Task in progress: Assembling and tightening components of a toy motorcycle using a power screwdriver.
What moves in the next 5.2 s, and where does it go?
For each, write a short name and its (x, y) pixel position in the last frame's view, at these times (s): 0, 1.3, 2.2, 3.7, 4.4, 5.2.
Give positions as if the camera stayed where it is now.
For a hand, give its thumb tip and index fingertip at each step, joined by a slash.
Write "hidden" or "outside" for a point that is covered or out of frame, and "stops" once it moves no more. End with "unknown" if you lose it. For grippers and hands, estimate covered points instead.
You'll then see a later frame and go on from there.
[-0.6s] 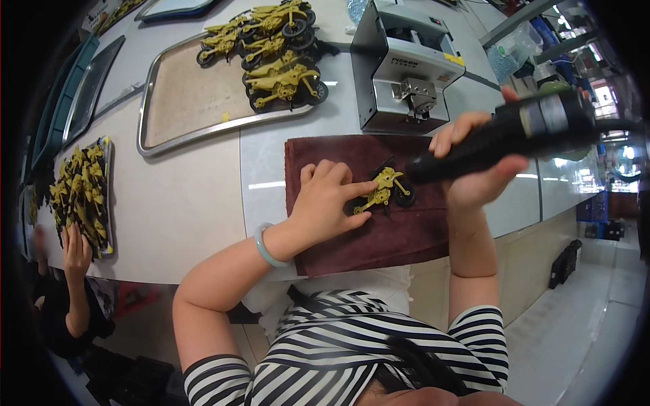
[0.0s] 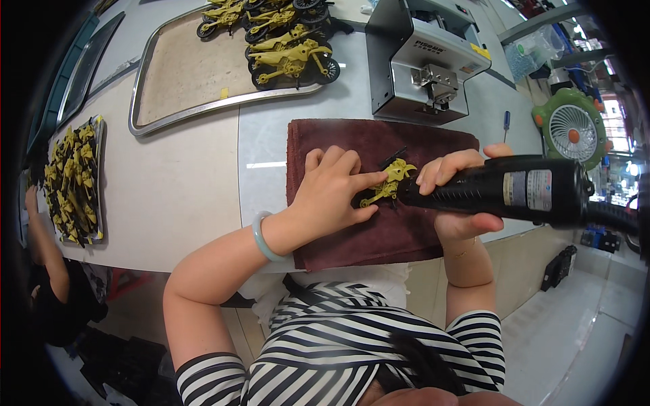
black power screwdriver: (498, 191) (483, 232) (497, 223) (476, 136) (471, 137) (469, 130)
yellow and black toy motorcycle: (390, 183) (388, 183) (392, 181) (394, 182) (393, 181) (200, 306)
left hand: (368, 208)/(382, 178) (367, 212)/(379, 178) (373, 215)/(386, 177) (378, 208)/(389, 165) (376, 205)/(387, 165) (179, 321)/(176, 287)
right hand: (497, 236)/(479, 133) (480, 315)/(499, 152) (497, 280)/(483, 169) (487, 121)/(472, 118) (484, 119)/(467, 113) (480, 110)/(463, 107)

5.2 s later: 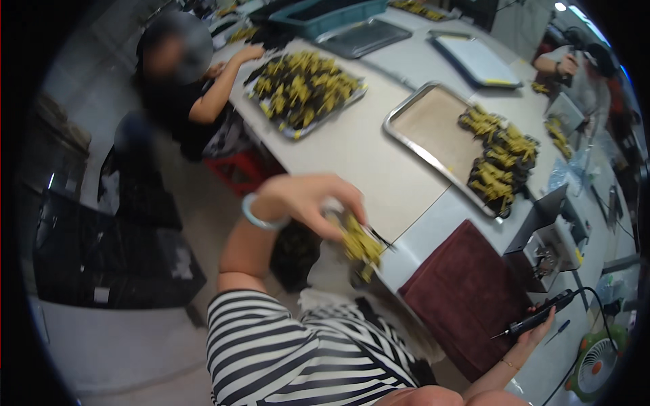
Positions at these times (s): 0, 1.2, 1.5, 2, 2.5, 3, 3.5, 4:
left hand: (338, 238)/(360, 225) (287, 294)/(289, 289) (297, 290)/(300, 285) (309, 287)/(312, 283) (313, 287)/(317, 283) (319, 280)/(324, 275) (311, 290)/(316, 284) (351, 271)/(355, 262)
right hand: (554, 305)/(547, 298) (550, 308)/(541, 307) (549, 309)/(541, 307) (531, 307)/(551, 305) (528, 307)/(549, 304) (529, 306)/(548, 304) (525, 308)/(543, 307) (537, 315)/(532, 313)

